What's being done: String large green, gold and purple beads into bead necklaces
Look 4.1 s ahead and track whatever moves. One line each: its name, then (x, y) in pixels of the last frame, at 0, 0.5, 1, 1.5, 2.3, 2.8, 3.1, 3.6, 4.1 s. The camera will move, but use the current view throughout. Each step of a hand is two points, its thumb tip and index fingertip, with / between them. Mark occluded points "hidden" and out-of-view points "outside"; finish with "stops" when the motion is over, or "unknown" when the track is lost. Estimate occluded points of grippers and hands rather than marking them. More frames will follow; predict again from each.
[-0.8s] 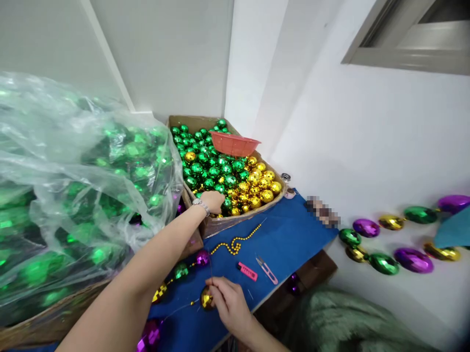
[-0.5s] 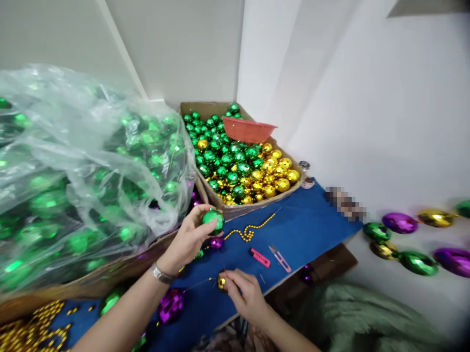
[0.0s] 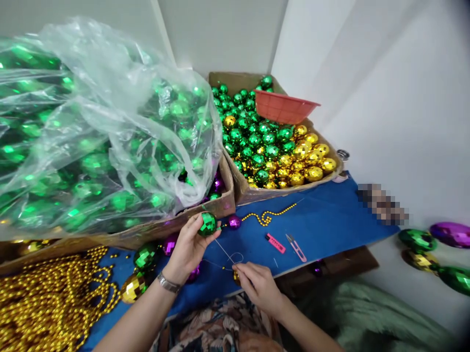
large green faceted bead: (208, 224) (207, 232) (198, 244) (210, 256) (212, 267) (208, 270) (210, 269) (219, 254) (233, 244)
large gold faceted bead: (237, 276) (235, 279) (224, 280) (219, 278) hidden hidden (220, 282) (229, 267) (231, 258)
long threaded beading needle: (225, 251) (224, 255) (217, 260) (205, 247) (199, 256) (196, 261) (197, 261) (209, 249) (240, 235)
left hand: (203, 217)/(207, 215) (214, 235)/(207, 219) (207, 248)/(197, 232) (198, 260)/(193, 240) (132, 258)/(132, 255) (177, 254)/(180, 247) (178, 254)/(181, 248) (202, 248)/(202, 242) (231, 237)/(233, 236)
right hand: (240, 273)/(232, 272) (238, 273)/(229, 272) (227, 273)/(220, 270) (225, 271)/(220, 274) (224, 277)/(220, 284) (222, 280)/(221, 287) (223, 278)/(223, 285) (231, 260)/(228, 262) (249, 243)/(243, 233)

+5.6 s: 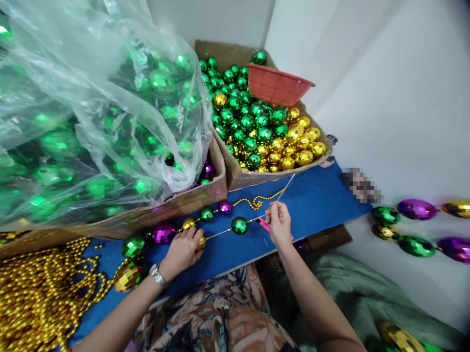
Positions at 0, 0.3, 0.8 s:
large green faceted bead: (239, 226) (219, 232) (225, 231)
long threaded beading needle: (284, 190) (295, 195) (316, 192)
small gold spacer bead: (251, 221) (231, 228) (236, 227)
right hand: (274, 204)/(270, 206) (280, 202)/(276, 204) (297, 197)/(290, 201)

